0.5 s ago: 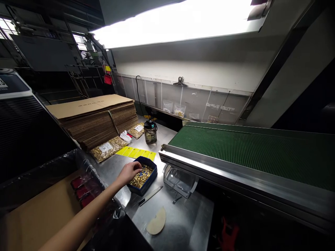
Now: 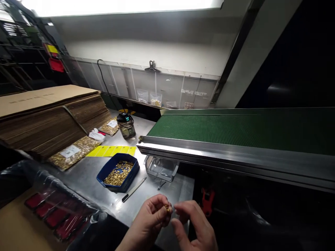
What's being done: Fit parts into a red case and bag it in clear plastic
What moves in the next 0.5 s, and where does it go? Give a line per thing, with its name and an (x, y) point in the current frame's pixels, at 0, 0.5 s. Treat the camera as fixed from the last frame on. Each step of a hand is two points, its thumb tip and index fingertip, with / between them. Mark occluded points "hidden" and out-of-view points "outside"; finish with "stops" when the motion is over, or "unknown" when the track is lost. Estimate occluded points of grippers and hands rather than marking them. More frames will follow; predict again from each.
small brass insert: (167, 208) (195, 222)
left hand: (168, 209)/(166, 207) (200, 224)/(195, 226)
right hand: (177, 219)/(173, 212) (205, 226)/(200, 226)

